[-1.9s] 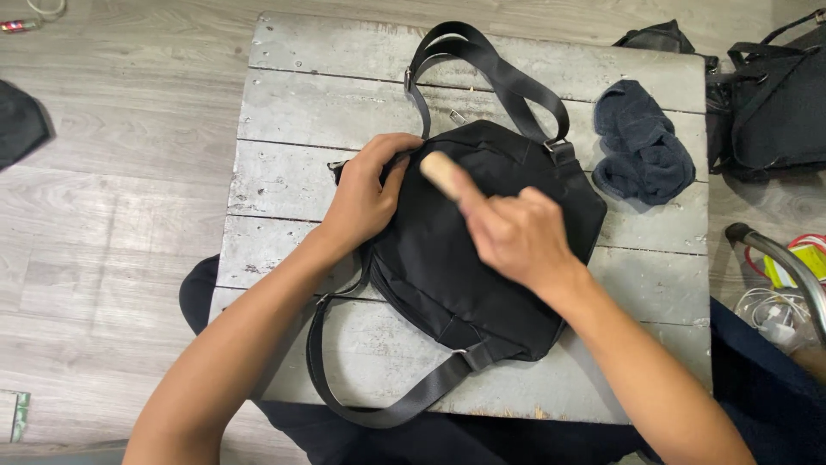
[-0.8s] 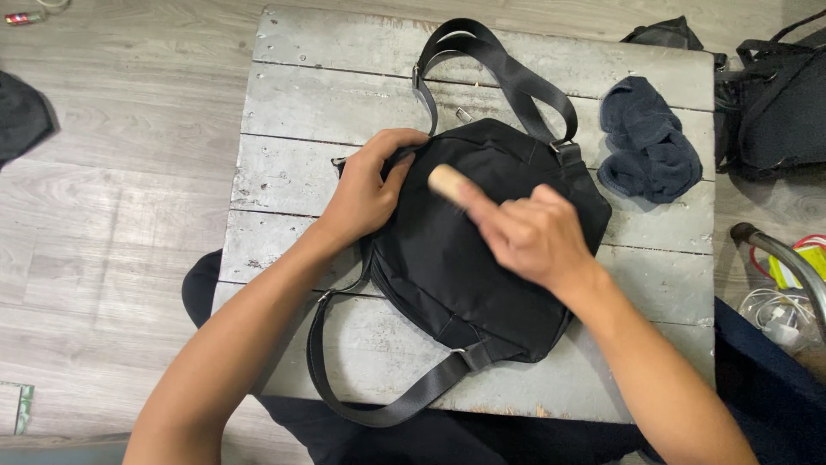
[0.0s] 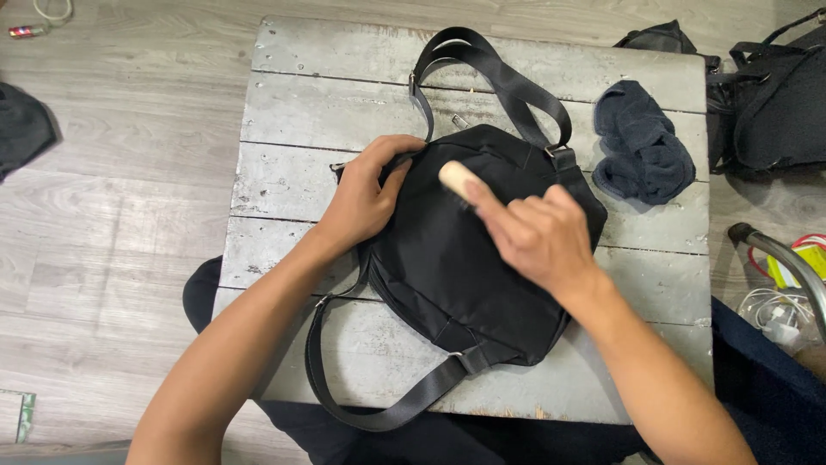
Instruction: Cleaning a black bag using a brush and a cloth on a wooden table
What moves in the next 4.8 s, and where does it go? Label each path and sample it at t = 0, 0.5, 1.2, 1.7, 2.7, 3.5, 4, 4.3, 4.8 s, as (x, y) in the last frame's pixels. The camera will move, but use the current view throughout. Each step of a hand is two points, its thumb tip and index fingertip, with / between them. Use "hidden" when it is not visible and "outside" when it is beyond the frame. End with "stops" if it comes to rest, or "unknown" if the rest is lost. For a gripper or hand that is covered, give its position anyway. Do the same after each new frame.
wooden cleaning brush: (475, 194) (488, 194) (496, 198) (481, 205) (434, 236) (509, 174) (479, 213) (512, 179) (515, 181)
black nylon bag with straps: (481, 243) (480, 246) (482, 241) (481, 242) (479, 243) (465, 237) (454, 223) stops
left hand: (405, 161)/(425, 142) (407, 165)/(425, 145) (408, 162)/(427, 142) (406, 162)/(426, 142) (405, 162)/(425, 142) (413, 167)/(394, 142) (397, 152)/(378, 133) stops
right hand: (484, 213)/(464, 183) (502, 212)/(494, 177) (517, 212)/(485, 188) (489, 226)/(487, 187) (446, 252)/(423, 222) (518, 199)/(505, 167) (485, 236)/(470, 208) (522, 204)/(509, 173) (520, 210)/(509, 175)

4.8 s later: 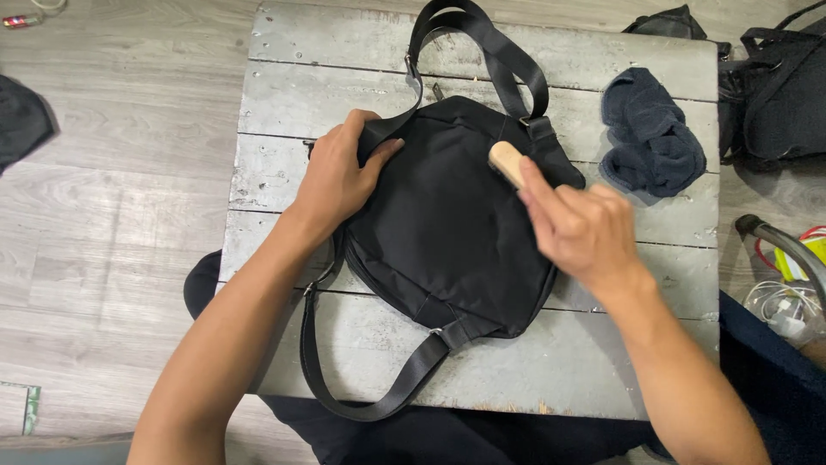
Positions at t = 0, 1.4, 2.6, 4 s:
wooden cleaning brush: (520, 173) (444, 259) (525, 172) (478, 239)
black nylon bag with straps: (457, 216) (429, 197) stops
left hand: (397, 143)/(378, 124) (367, 128)/(349, 107) (392, 158)/(391, 119) (392, 157)/(391, 119)
right hand: (525, 203)/(514, 167) (460, 262)/(440, 250) (534, 185)/(527, 162) (489, 258)/(480, 227)

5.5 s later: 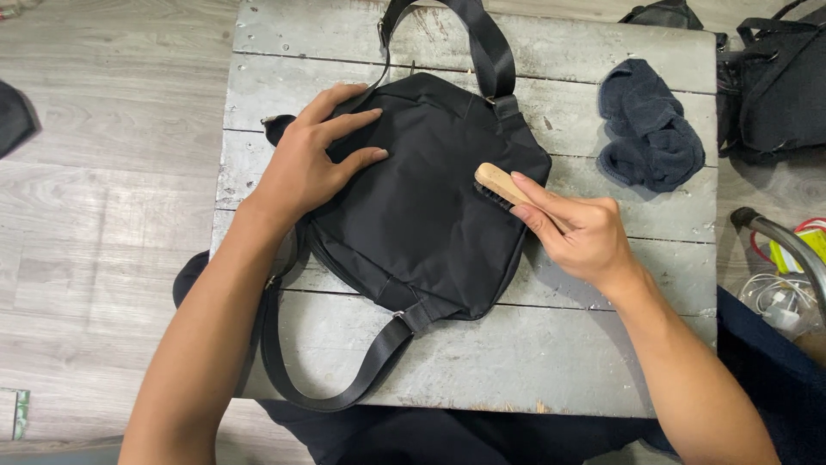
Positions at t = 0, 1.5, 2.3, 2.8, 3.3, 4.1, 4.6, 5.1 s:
wooden cleaning brush: (512, 194) (480, 214) (491, 206) (495, 196) (486, 226) (519, 181) (497, 208) (470, 235)
left hand: (383, 153)/(382, 113) (476, 248)/(473, 240) (471, 237)/(464, 235) (318, 94)/(327, 102) (335, 120)/(338, 135) (286, 79)/(278, 88) (341, 118)/(330, 86) (398, 189)/(393, 118)
right hand: (523, 207)/(522, 178) (492, 233)/(491, 206) (502, 229)/(506, 198) (503, 214)/(501, 185) (498, 241)/(487, 219) (530, 197)/(527, 171) (507, 224)/(498, 203) (484, 247)/(470, 228)

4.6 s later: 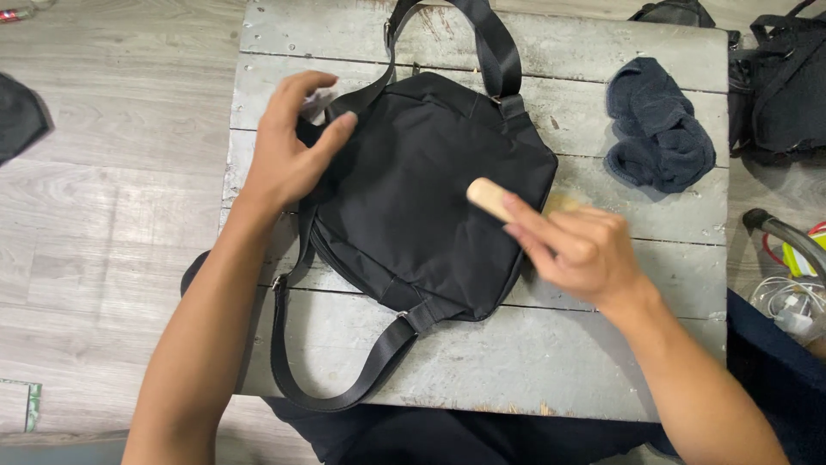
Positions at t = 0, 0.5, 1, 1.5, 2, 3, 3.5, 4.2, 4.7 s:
wooden cleaning brush: (505, 208) (477, 235) (453, 282) (478, 234) (493, 221) (490, 220) stops
black nylon bag with straps: (429, 194) (442, 198) stops
left hand: (348, 117)/(337, 84) (404, 188)/(401, 117) (410, 202)/(404, 122) (409, 201)/(405, 120) (409, 200)/(405, 122) (486, 251)/(482, 242) stops
right hand: (514, 224)/(505, 203) (491, 246)/(477, 228) (470, 297)/(447, 277) (487, 248)/(476, 226) (509, 234)/(496, 209) (500, 235)/(492, 207) (499, 240)/(487, 210) (502, 228)/(491, 205) (501, 236)/(490, 209)

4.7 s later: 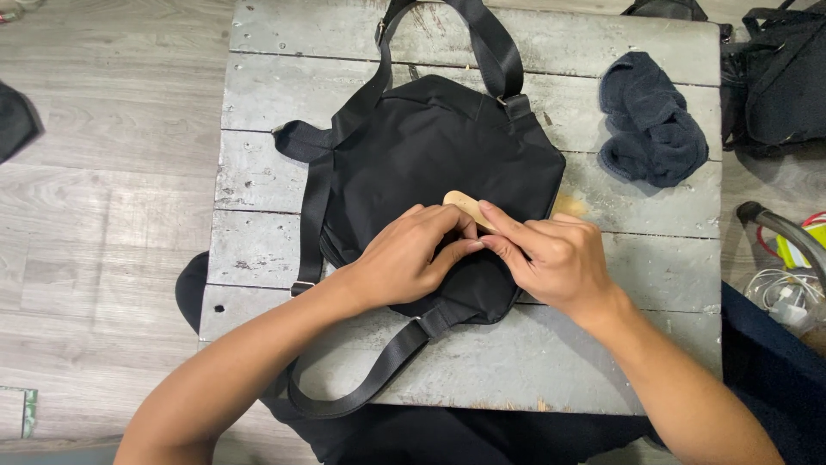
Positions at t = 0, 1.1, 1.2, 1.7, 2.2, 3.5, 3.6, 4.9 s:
wooden cleaning brush: (479, 214) (491, 212) (491, 212) (494, 205) (481, 200) (370, 241) (382, 202) (457, 165)
black nylon bag with straps: (438, 196) (438, 196) (438, 196) (437, 199) (446, 205) (457, 225) stops
left hand: (476, 246)/(475, 241) (354, 124)/(356, 133) (352, 125)/(357, 134) (352, 123)/(354, 122) (384, 149)/(385, 122) (373, 153)/(386, 120) (373, 154)/(386, 121) (377, 145)/(385, 108)
right hand: (493, 234)/(481, 206) (502, 223)/(491, 198) (502, 223)/(491, 198) (508, 219)/(494, 191) (495, 222)/(481, 194) (391, 245)/(361, 227) (398, 214)/(372, 194) (473, 189)/(454, 155)

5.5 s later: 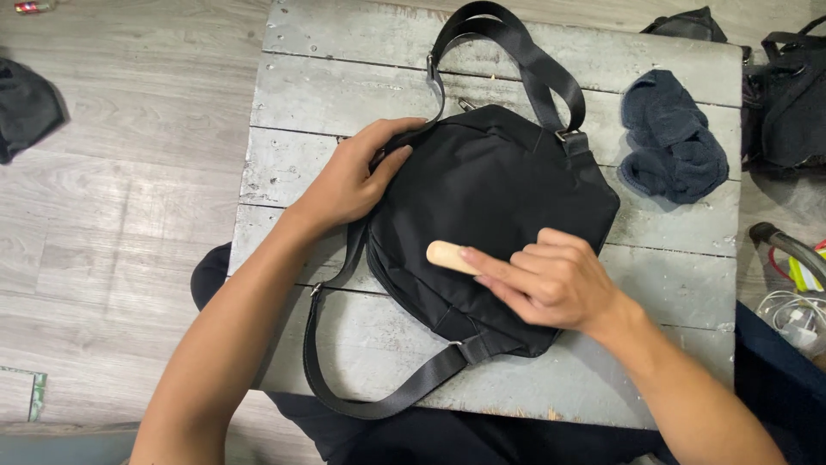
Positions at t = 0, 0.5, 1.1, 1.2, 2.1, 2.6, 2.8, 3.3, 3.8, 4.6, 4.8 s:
wooden cleaning brush: (466, 261) (490, 221) (449, 262) (434, 300) (445, 303) (474, 261) (478, 324) (504, 205) (439, 276) (481, 195) (468, 194)
left hand: (405, 146)/(424, 117) (407, 149)/(425, 118) (418, 155)/(434, 125) (428, 169)/(435, 127) (431, 171)/(437, 130) (430, 171)/(439, 131) (432, 169)/(438, 128) (431, 169)/(437, 129) (431, 169)/(437, 129) (404, 141)/(420, 108) (399, 135)/(413, 102)
right hand: (486, 273)/(463, 250) (506, 242)/(486, 213) (467, 282)/(445, 257) (456, 312)/(426, 294) (464, 315)/(433, 299) (497, 276)/(469, 254) (500, 331)/(468, 321) (519, 226)/(502, 195) (462, 292)/(437, 272) (499, 218)/(482, 186) (484, 217)/(470, 187)

